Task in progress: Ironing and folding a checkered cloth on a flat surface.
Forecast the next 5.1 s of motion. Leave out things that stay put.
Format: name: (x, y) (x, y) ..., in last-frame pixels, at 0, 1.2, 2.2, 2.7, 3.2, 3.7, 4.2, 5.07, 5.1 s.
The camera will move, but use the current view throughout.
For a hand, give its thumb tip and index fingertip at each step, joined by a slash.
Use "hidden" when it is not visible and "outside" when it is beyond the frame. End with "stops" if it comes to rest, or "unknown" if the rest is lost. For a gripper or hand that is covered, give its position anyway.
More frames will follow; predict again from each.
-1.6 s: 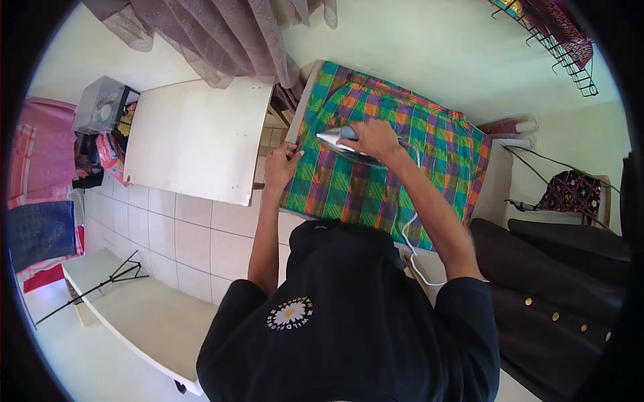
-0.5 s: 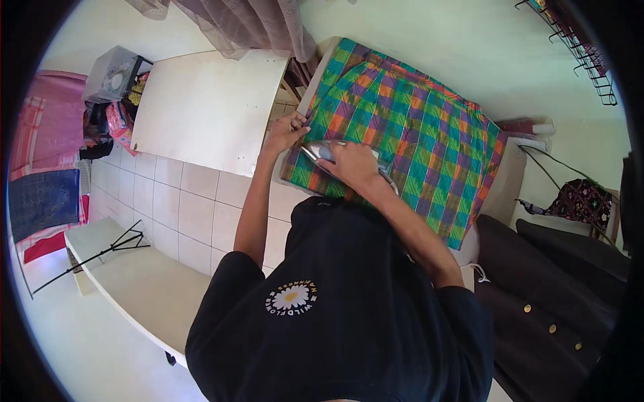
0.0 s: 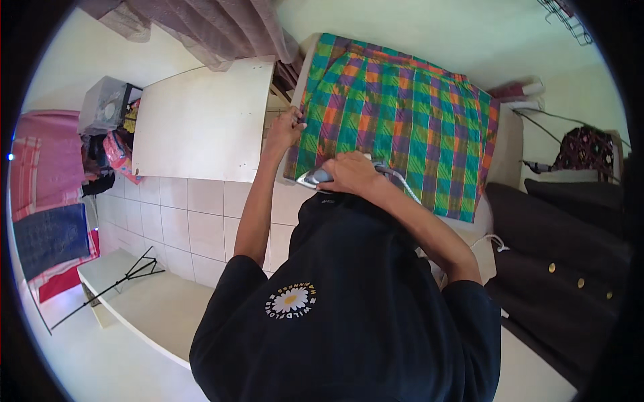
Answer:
silver and blue clothes iron: (334, 177) (447, 195) (399, 116) (372, 94) (376, 82) (369, 95) (366, 106) (343, 125) (343, 125)
left hand: (304, 128)/(300, 119) (341, 135)/(339, 118) (351, 101)/(350, 89) (332, 91)/(325, 78) (325, 99)/(322, 82) (316, 91)/(323, 80) (326, 83)/(330, 74) (326, 92)/(345, 77) (327, 91)/(345, 76)
right hand: (321, 188)/(331, 172) (435, 196)/(452, 192) (386, 114)/(405, 110) (358, 91)/(376, 82) (359, 73)/(379, 64) (356, 87)/(376, 84) (352, 98)/(370, 92) (328, 128)/(345, 120) (328, 123)/(345, 117)

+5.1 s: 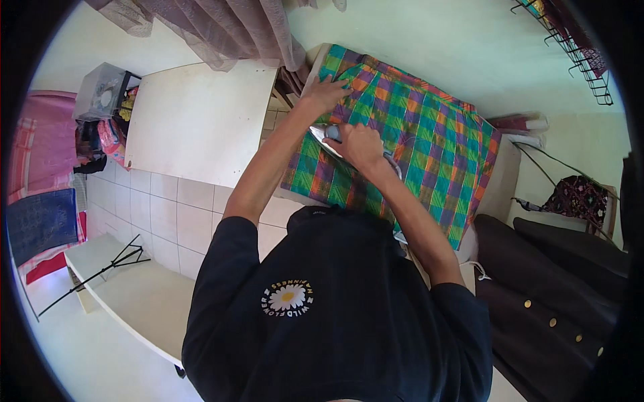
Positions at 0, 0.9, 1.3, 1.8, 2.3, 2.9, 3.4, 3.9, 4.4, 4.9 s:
silver and blue clothes iron: (342, 145) (344, 190) (414, 220) (448, 226) (403, 205) (376, 179) (369, 140) (368, 141) (380, 111) (394, 109)
left hand: (328, 104)/(349, 90) (321, 167)/(328, 146) (331, 176)/(333, 150) (342, 169)/(349, 149) (349, 164)/(346, 138) (324, 161)/(315, 139) (326, 161)/(314, 138) (341, 140)/(324, 118) (359, 125)/(347, 105) (377, 117)/(368, 97)
right hand: (327, 142)/(345, 136) (320, 191)/(337, 180) (405, 217)/(423, 214) (443, 222)/(457, 219) (387, 212)/(401, 201) (359, 187)/(372, 171) (352, 140)/(371, 127) (347, 146)/(365, 133) (367, 100)/(386, 95) (383, 96)/(403, 100)

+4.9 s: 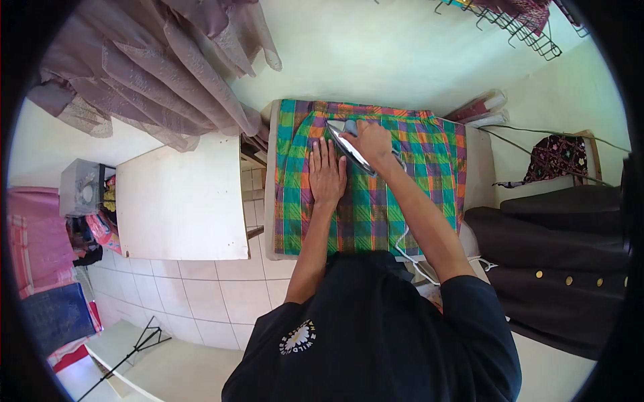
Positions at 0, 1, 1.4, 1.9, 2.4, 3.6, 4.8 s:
silver and blue clothes iron: (355, 145) (425, 156) (434, 166) (433, 201) (435, 191) (475, 218) (475, 218)
left hand: (342, 157)/(328, 140) (386, 154)/(381, 132) unknown
right hand: (341, 135)/(361, 132) (420, 137)/(435, 147) (429, 148)/(444, 156) (431, 185)/(444, 197) (435, 174)/(447, 183) (445, 192)/(447, 179) (445, 195)/(459, 190)

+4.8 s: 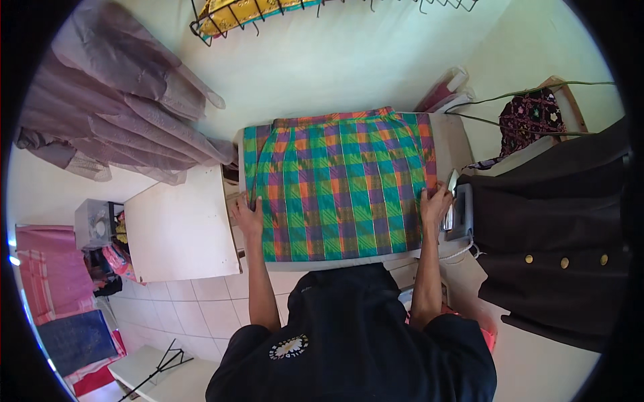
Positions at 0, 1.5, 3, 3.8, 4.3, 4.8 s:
green checkered cloth: (340, 185) (338, 187) (341, 170) (383, 189) (331, 184) (330, 192)
left hand: (258, 198)/(245, 192) (258, 252)/(255, 252) (335, 201)/(364, 193) (305, 146)/(298, 136) (284, 232)/(283, 225) (258, 165)/(255, 173)
right hand: (424, 189)/(439, 182) (439, 226)/(446, 225) (362, 215)/(362, 208) (491, 170)/(490, 162) (421, 224)/(419, 217) (406, 165)/(407, 166)

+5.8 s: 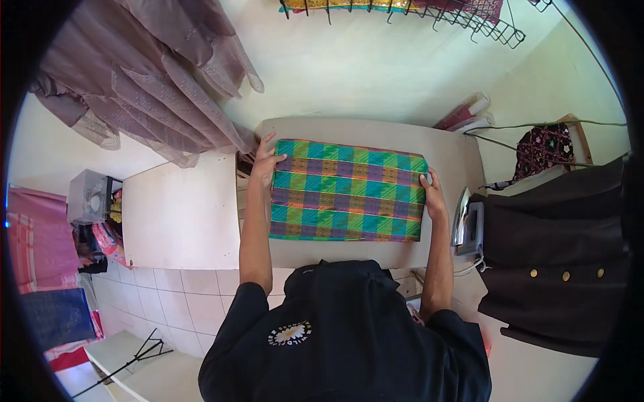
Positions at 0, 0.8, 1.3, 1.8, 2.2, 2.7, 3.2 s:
left hand: (289, 153)/(278, 131) (289, 156)/(286, 151) (284, 178)/(274, 170) (283, 194)/(278, 189) (280, 196)/(274, 201) (291, 140)/(284, 142) (288, 144)/(281, 146)
right hand: (420, 175)/(422, 167) (420, 185)/(427, 177) (419, 192)/(429, 179) (419, 204)/(426, 192) (415, 214)/(421, 210) (417, 168)/(422, 171) (414, 171)/(422, 171)

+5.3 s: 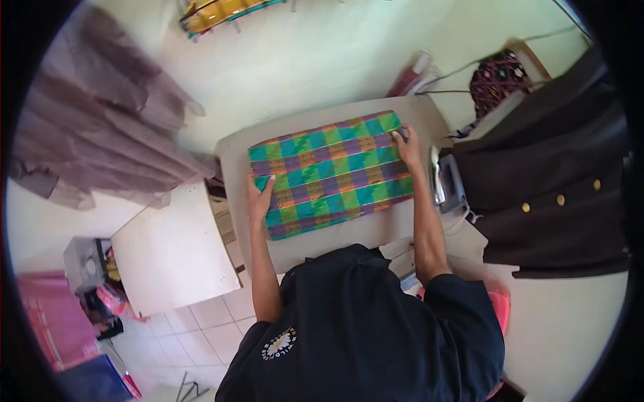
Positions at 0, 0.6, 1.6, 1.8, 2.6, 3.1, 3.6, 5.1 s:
silver and blue clothes iron: (446, 180) (441, 180) (393, 162) (378, 170) (376, 160) (378, 156) (383, 147) (399, 174)
left hand: (273, 180)/(258, 172) (372, 194)/(375, 174) (361, 167)/(360, 151) (355, 170)/(357, 152) (359, 154)/(356, 132) (368, 134)/(362, 120) (376, 139)/(366, 123) (375, 139)/(371, 122)
right hand: (389, 135)/(396, 127) (436, 171)/(451, 161) (386, 144)/(399, 143) (370, 155)/(383, 149) (371, 148)/(383, 144) (368, 134)/(379, 129) (378, 132)/(389, 131) (394, 160)/(407, 157)

